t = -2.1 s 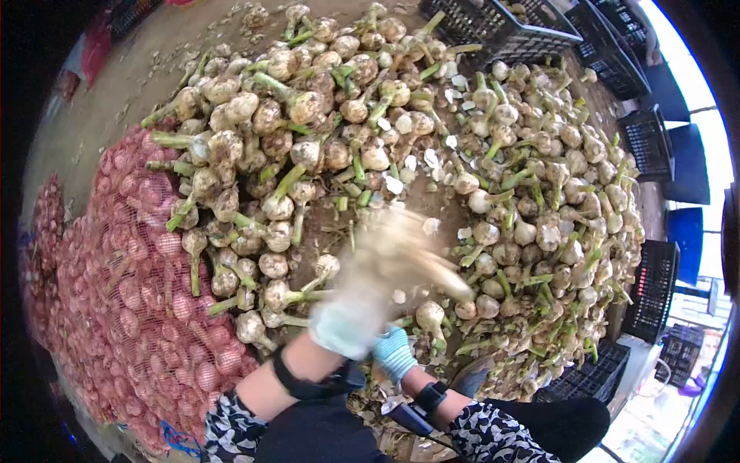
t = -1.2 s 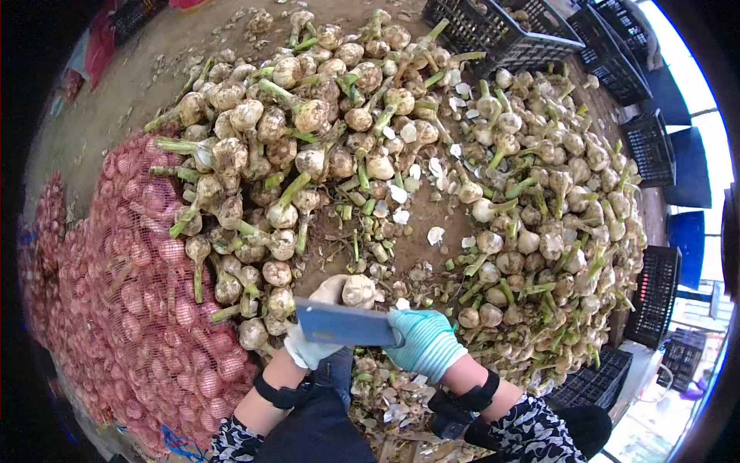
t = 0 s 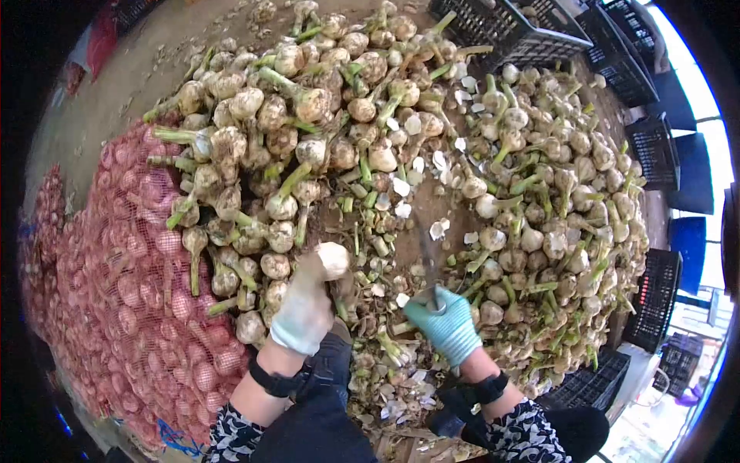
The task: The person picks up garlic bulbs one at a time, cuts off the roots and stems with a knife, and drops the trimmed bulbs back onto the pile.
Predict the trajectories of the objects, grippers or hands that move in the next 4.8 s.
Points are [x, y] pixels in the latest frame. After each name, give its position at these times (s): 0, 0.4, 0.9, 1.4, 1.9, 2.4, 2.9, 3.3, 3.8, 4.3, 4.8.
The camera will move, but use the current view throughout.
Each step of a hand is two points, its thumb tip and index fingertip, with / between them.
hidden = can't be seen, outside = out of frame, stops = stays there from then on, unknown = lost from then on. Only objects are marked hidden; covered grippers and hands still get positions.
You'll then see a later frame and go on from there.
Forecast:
cleaver knife: [427, 255] [358, 287] [386, 287] [387, 284] [388, 282] [334, 318] [328, 329] [366, 296] [379, 277] [389, 277] [398, 276]
garlic bulb: [332, 260] [297, 258] [272, 254] [504, 306] hidden hidden hidden hidden hidden hidden hidden
garlic bulb: [275, 296] [275, 296] [275, 296] [275, 296] [277, 291] [315, 278] [345, 286] [350, 321] [296, 242] [609, 327] hidden
garlic bulb: [281, 205] [281, 205] [281, 205] [281, 205] [281, 205] [281, 205] [281, 205] [281, 205] [281, 205] [281, 205] [304, 205]
left hand: [341, 279]/[346, 263] [278, 246]/[300, 244] [253, 240]/[276, 236] [343, 295]/[338, 278] [298, 275]/[307, 280] [339, 304]/[314, 252] [361, 304]/[342, 265] [374, 343]/[356, 297] [285, 231]/[306, 234] [438, 310]/[438, 241] [334, 227]/[323, 216]
right hand: [403, 308]/[407, 305] [332, 333]/[338, 327] [344, 330]/[347, 326] [375, 329]/[373, 326] [359, 331]/[363, 327] [382, 326]/[390, 317] [393, 334]/[396, 323] [422, 304]/[429, 302] [340, 324]/[341, 321] [367, 339]/[372, 330] [372, 320]/[375, 316]

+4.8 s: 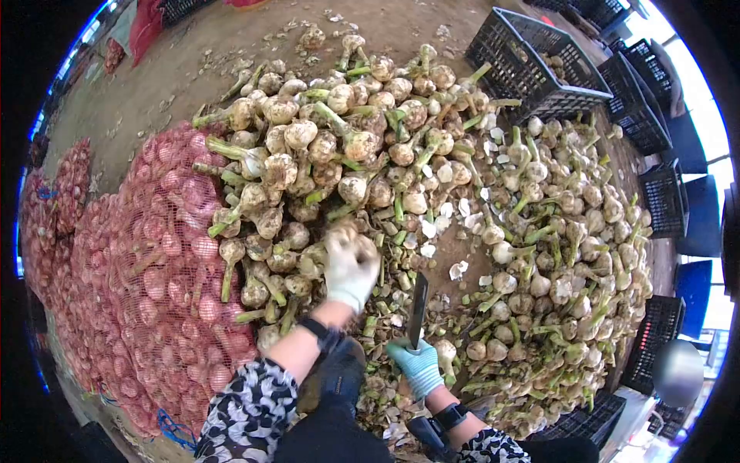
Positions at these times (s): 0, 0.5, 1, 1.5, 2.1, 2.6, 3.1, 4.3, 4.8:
cleaver knife: [417, 309] [444, 291] [368, 341] [381, 337] [390, 302] [437, 323] [388, 315] [372, 334] [436, 303]
garlic bulb: [341, 235] [375, 252] [392, 315] [389, 320] [330, 261] hidden hidden hidden hidden
garlic bulb: [346, 223] [346, 223] [346, 223] [346, 223] [346, 223] [383, 264] [387, 293] [382, 308] [345, 263]
left hand: [367, 259]/[357, 248] [365, 277]/[369, 244] [386, 317]/[392, 300] [389, 340]/[389, 308] [324, 262]/[346, 262] [409, 289]/[395, 249] [400, 322]/[392, 282] [399, 327]/[386, 291] [345, 255]/[362, 256]
right hand: [390, 346]/[393, 343] [418, 332]/[423, 325] [421, 357]/[428, 348] [443, 341]/[446, 335] [360, 342]/[363, 339] [404, 356]/[407, 351] [425, 333]/[432, 327] [416, 351]/[425, 345] [391, 342]/[391, 337]

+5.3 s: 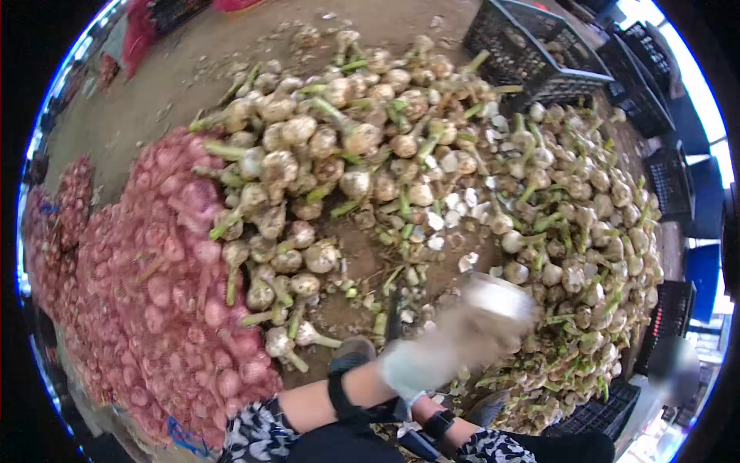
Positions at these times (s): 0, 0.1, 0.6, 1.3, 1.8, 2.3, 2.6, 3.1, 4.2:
cleaver knife: [393, 315] [405, 311] [442, 289] [458, 296] [494, 291] [382, 349] [381, 351] [382, 345] [407, 310]
garlic bulb: [499, 301] [600, 368] hidden hidden hidden hidden hidden hidden hidden
garlic bulb: [321, 256] [321, 256] [357, 276] [420, 379] [435, 379] [394, 316] [392, 318] [387, 311] [534, 312]
left hand: [489, 362]/[496, 307] [475, 344]/[490, 279] [370, 295]/[343, 248] [371, 328]/[379, 313] [426, 380]/[433, 371] [405, 335]/[393, 297] [411, 351]/[394, 304] [406, 343]/[387, 299] [469, 358]/[495, 320]
right hand: [374, 361]/[377, 357] [386, 353]/[390, 348] [412, 336]/[416, 330] [436, 343]/[441, 337] [461, 336]/[466, 331] [433, 362]/[440, 351] [431, 361]/[436, 350] [433, 353]/[437, 347] [387, 357]/[390, 351]

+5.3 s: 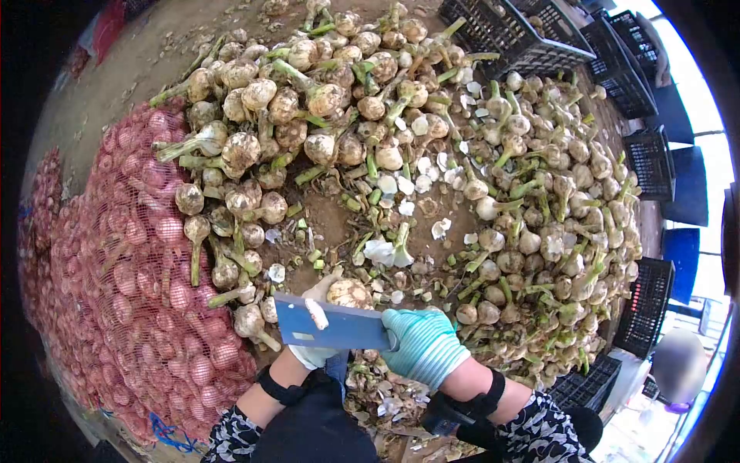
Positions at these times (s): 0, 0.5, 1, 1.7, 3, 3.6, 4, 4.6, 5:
cleaver knife: [332, 324] [439, 257] [423, 253] [402, 248] [408, 278] [423, 263] [462, 264] [449, 263] [408, 266]
garlic bulb: [347, 295] [314, 239] [427, 240] hidden hidden hidden hidden hidden hidden
garlic bulb with pale stem: [210, 139] [210, 139] [210, 139] [207, 167] hidden hidden hidden hidden hidden
small garlic bulb: [271, 308] [271, 308] [271, 308] [271, 308] [271, 308] [271, 308] [269, 263] [282, 270] [255, 258]
garlic bulb: [249, 321] [249, 321] [249, 321] [249, 321] [249, 321] [249, 321] [249, 321] [249, 321] [303, 280]
left hand: [362, 324]/[341, 275] [317, 246]/[337, 240] [418, 334]/[415, 287] [212, 158]/[204, 148] [263, 266]/[253, 268] [229, 274]/[226, 271] [270, 268]/[255, 254] [290, 272]/[279, 266] [294, 268]/[318, 274]
right hand: [385, 341]/[393, 330] [400, 314]/[402, 311] [347, 326]/[349, 321] [368, 301]/[368, 299] [373, 327]/[374, 323] [388, 312]/[389, 306] [417, 307]/[415, 304] [408, 309]/[408, 303] [384, 316]/[391, 306]

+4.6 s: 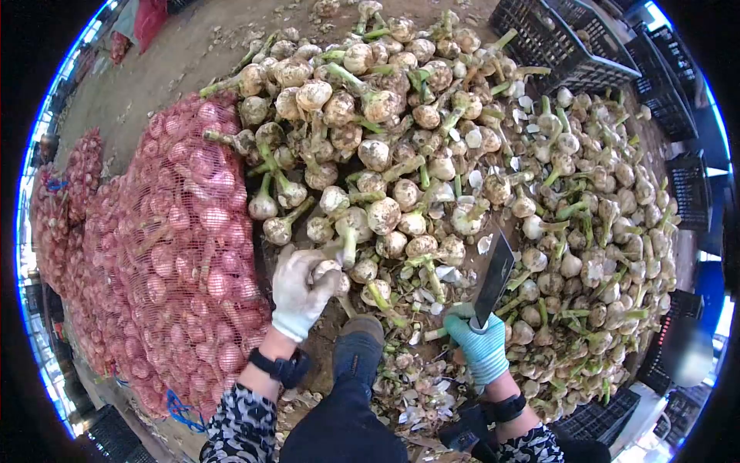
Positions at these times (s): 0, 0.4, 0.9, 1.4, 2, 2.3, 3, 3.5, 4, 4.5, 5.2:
cleaver knife: [493, 280] [453, 279] [359, 342] [480, 273] [405, 284] [492, 321] [421, 311] [477, 273] [428, 278] [513, 304] [422, 286]
small garlic bulb: [326, 271] [300, 257] stops
garlic bulb: [339, 284] [345, 282] [379, 306] [354, 297] [337, 250] [643, 339] hidden hidden hidden hidden hidden
garlic bulb: [450, 250] [450, 250] [450, 250] [450, 250] [450, 250] [447, 257] [434, 282] [409, 348] [387, 236] hidden hidden
garlic bulb: [467, 218] [467, 218] [467, 218] [467, 218] [467, 218] [467, 218] [467, 218] [467, 218] [467, 218] [467, 218] [433, 255]
left hand: [335, 274]/[324, 266] [340, 271]/[363, 279] [391, 322]/[375, 289] [382, 312]/[379, 295] [332, 233]/[360, 229] [511, 282]/[511, 213] [442, 325]/[448, 277] [419, 351]/[420, 312] [374, 218]/[396, 221] [524, 241]/[550, 214] [450, 307]/[433, 234]
right hand: [447, 322]/[448, 316] [423, 327]/[431, 318] [420, 352]/[426, 341] [461, 312]/[466, 308] [377, 329]/[379, 329] [435, 345]/[436, 340] [465, 337]/[472, 329] [480, 316]/[486, 315] [389, 320]/[392, 320] [466, 314]/[467, 313] [477, 308]/[482, 299]

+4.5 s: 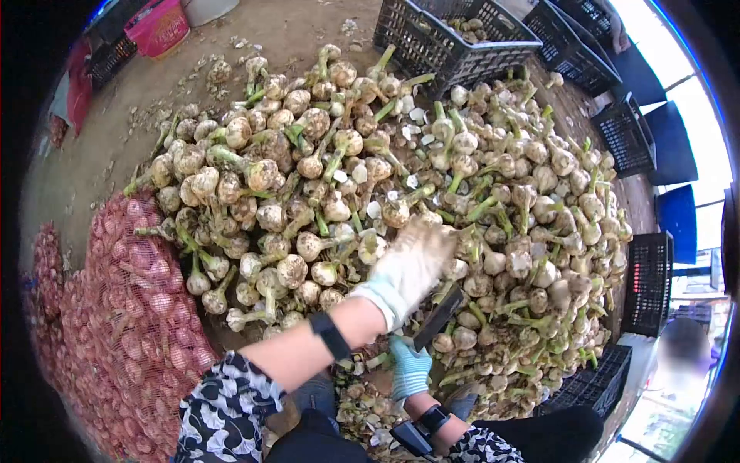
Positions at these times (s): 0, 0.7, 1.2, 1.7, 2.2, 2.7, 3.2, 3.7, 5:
cleaver knife: [438, 317] [321, 331] [315, 366] [366, 317] [388, 305] [406, 296] [401, 300] [323, 346] [391, 307]
garlic bulb: [372, 248] [328, 300] [318, 331] [265, 291] [396, 310] hidden hidden hidden hidden
garlic bulb: [291, 271] [291, 271] [291, 271] [291, 271] [291, 271] [303, 257] [337, 293] [336, 319] hidden
garlic bulb: [325, 272] [325, 272] [325, 272] [325, 272] [325, 272] [325, 272] [325, 272] [325, 272] [311, 280]
left hand: [418, 263]/[437, 230] [346, 345]/[321, 283] [329, 339]/[328, 318] [253, 290]/[275, 279] [343, 320]/[364, 265] [332, 243]/[312, 253] [331, 317]/[315, 265] [352, 345]/[332, 304] [340, 298]/[303, 267]
right hand: [393, 338]/[395, 337] [376, 340]/[377, 331] [374, 362]/[375, 352] [325, 361]/[328, 353] [344, 365]/[347, 360] [371, 335]/[371, 333] [383, 330]/[388, 322] [378, 356]/[380, 346] [355, 347]/[359, 344]

